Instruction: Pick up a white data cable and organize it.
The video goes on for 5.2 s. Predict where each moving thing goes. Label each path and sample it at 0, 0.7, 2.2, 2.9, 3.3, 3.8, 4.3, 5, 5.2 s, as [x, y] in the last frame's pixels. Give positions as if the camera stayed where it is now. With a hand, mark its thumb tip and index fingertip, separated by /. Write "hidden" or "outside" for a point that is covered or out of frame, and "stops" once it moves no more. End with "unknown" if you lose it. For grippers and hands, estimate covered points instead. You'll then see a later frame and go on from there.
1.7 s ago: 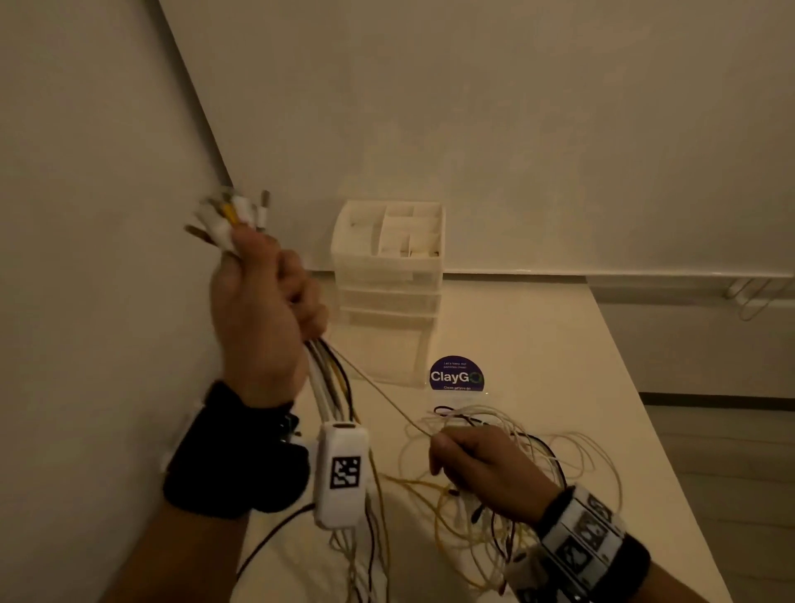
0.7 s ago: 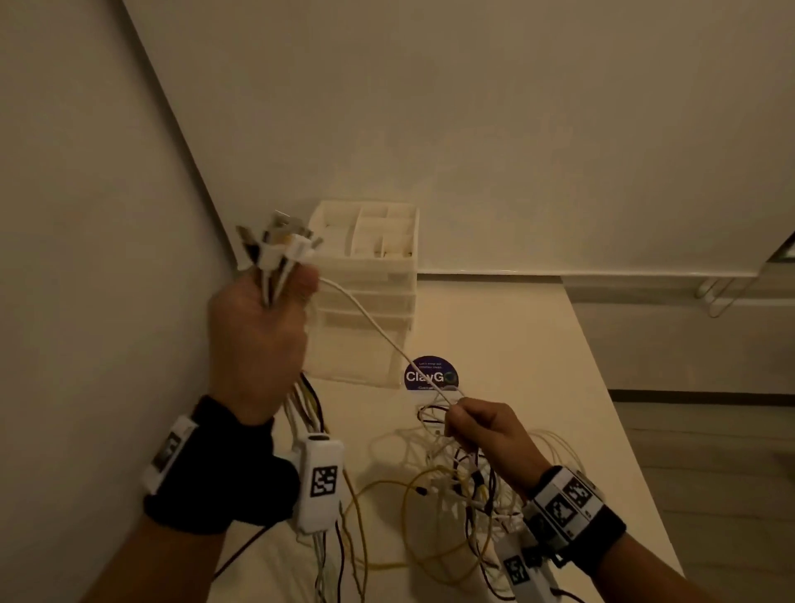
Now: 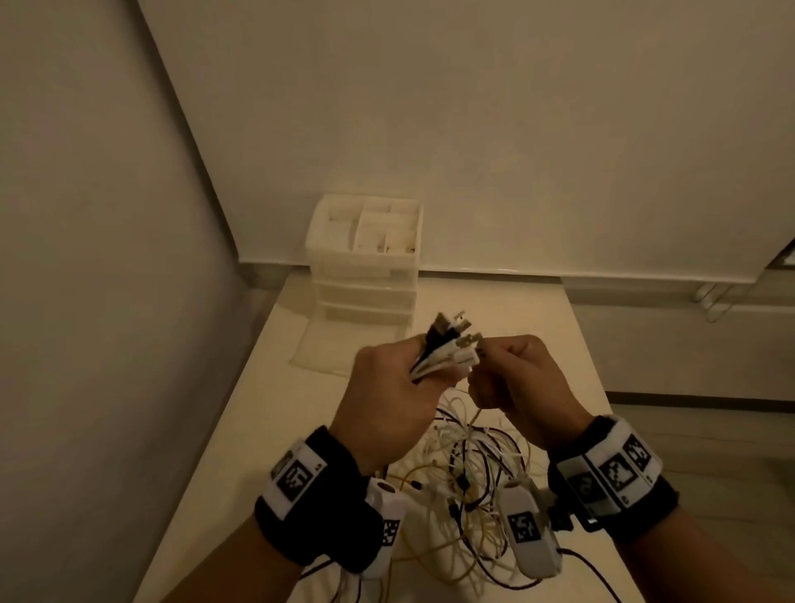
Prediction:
bundle of data cables: [439, 352] [286, 265] [441, 356] [298, 254] hidden hidden hidden hidden hidden
white data cable: [478, 361] [403, 335] [483, 397] [457, 320] hidden hidden hidden hidden hidden
left hand: [463, 360]/[468, 341] [331, 272]/[319, 262] [469, 370]/[469, 360] [339, 247]/[342, 272] unknown
right hand: [469, 359]/[492, 389] [452, 397]/[455, 426] [483, 361]/[522, 370] [482, 405]/[505, 430] unknown

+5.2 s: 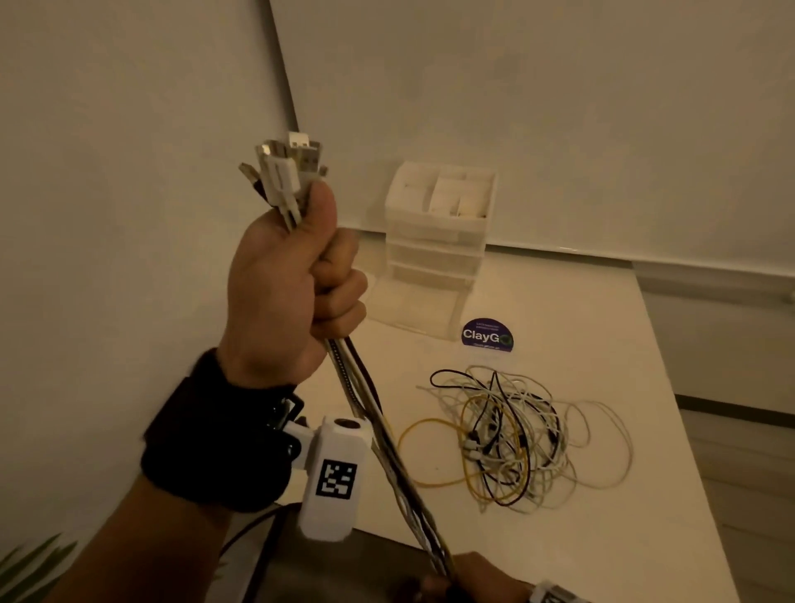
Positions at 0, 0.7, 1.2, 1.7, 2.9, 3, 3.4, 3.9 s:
bundle of data cables: hidden [376, 230] [385, 228] [436, 225] [472, 192] [447, 168] [437, 181] [510, 234]
white data cable: hidden hidden [499, 428] [526, 363] [521, 284] [512, 300] [487, 331] [544, 280]

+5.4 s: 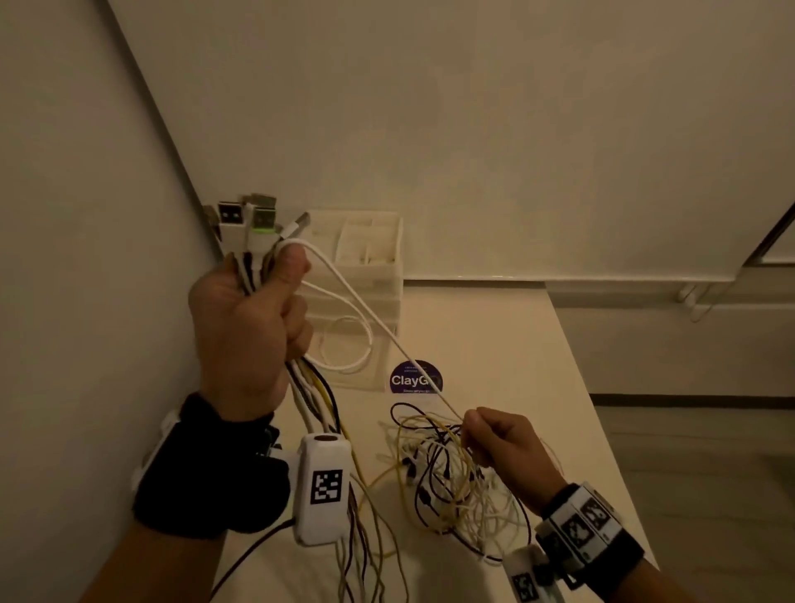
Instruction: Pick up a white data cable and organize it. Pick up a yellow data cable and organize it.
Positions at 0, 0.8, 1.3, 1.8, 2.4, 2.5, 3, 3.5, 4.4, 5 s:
bundle of data cables: [252, 240] [287, 308] [309, 353] [198, 356] [225, 382] [220, 381] [151, 387] [182, 396] [186, 277] [404, 404]
yellow data cable: [416, 479] [416, 479] [416, 479] [416, 479] [416, 479] [416, 479] [373, 480] [312, 452] [339, 458] [393, 482]

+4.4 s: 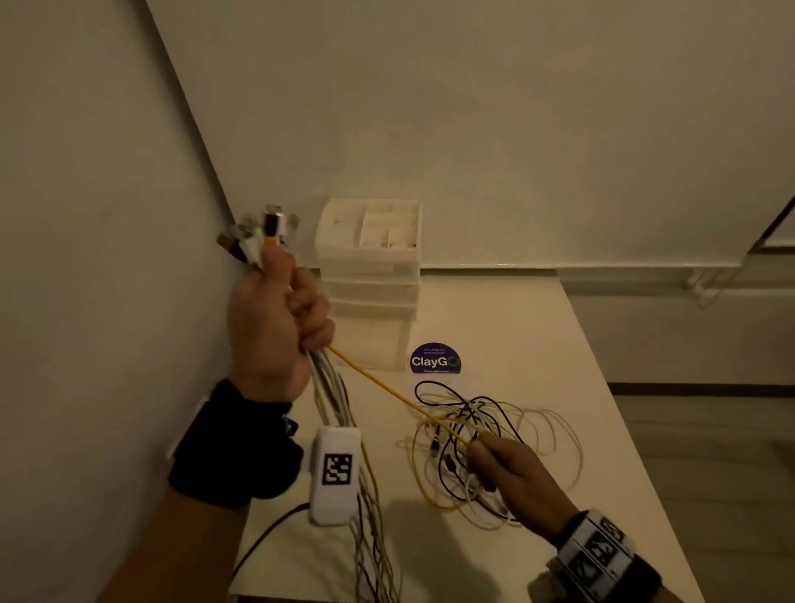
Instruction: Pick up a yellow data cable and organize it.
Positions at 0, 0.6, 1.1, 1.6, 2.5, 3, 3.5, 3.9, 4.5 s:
bundle of data cables: [261, 242] [445, 365] [376, 293] [463, 342] [412, 310] [400, 315] [387, 320] [376, 324] [377, 341]
yellow data cable: [404, 398] [447, 424] [469, 333] [489, 369] [485, 324] [445, 330] [402, 335] [365, 340] [364, 353]
left hand: [276, 242]/[295, 279] [472, 380]/[463, 383] [403, 308]/[402, 327] [491, 363]/[489, 359] [438, 323]/[437, 327] unknown
right hand: [469, 440]/[476, 475] [478, 366]/[506, 401] [506, 376]/[505, 419] [486, 366]/[515, 396] [513, 393]/[529, 429] unknown

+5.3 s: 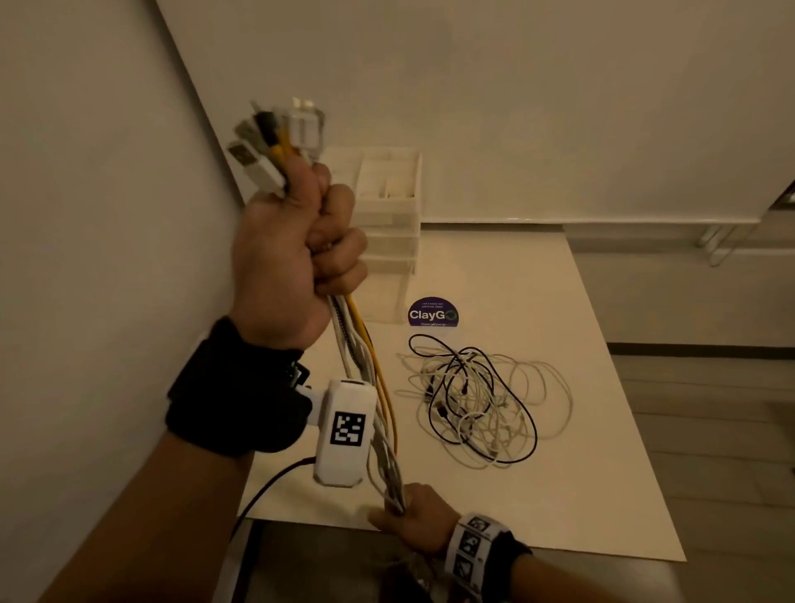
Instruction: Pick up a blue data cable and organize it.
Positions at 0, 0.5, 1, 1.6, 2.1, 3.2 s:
bundle of data cables: [280, 149] [304, 186] [335, 174] [364, 169] [444, 203] [378, 185]
yellow data cable: [379, 379] [393, 378] [420, 349] [429, 332] [455, 328] hidden
dark blue data cable: [475, 392] [475, 392] [475, 392] [477, 381] [509, 216] [449, 292]
left hand: [294, 156]/[314, 202] [323, 191]/[336, 233] [351, 181]/[362, 221] [380, 176]/[388, 217] [486, 212]/[461, 242] [419, 209]/[405, 224]
right hand: [369, 516]/[396, 529] [452, 420]/[455, 414] [463, 425]/[465, 420] [465, 428]/[460, 418] [502, 244]/[491, 243] [481, 319]/[518, 338]

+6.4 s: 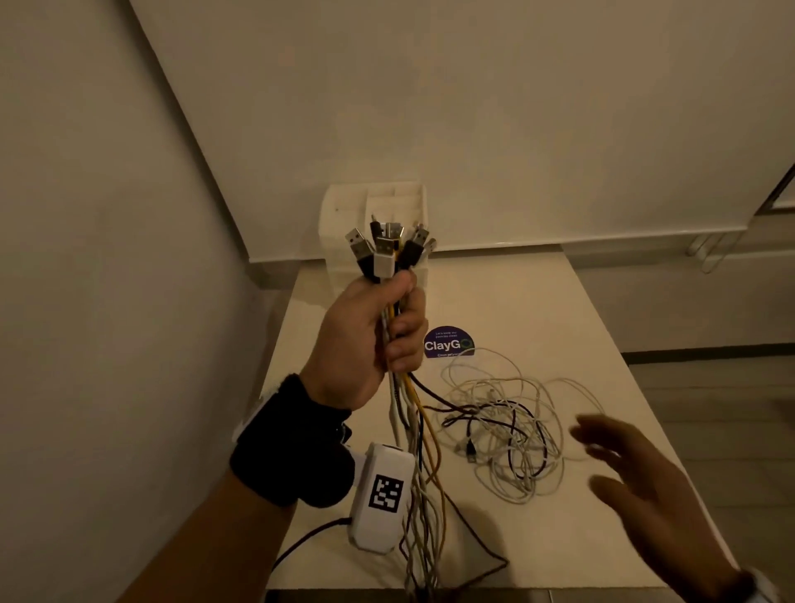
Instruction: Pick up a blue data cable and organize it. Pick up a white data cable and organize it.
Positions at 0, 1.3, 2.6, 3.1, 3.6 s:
bundle of data cables: [388, 257] [364, 250] [331, 257] stops
yellow data cable: [422, 423] [421, 429] [411, 366] [410, 354] [405, 356]
dark blue data cable: [447, 410] [395, 236] [353, 247] stops
left hand: [408, 275]/[403, 304] [408, 273]/[390, 305] [365, 259]/[350, 299] [367, 254]/[358, 291] [368, 258]/[356, 294]
right hand: [586, 471]/[575, 411] [411, 587]/outside [458, 389]/[456, 386] [462, 404]/[457, 392] [470, 430]/[455, 408]

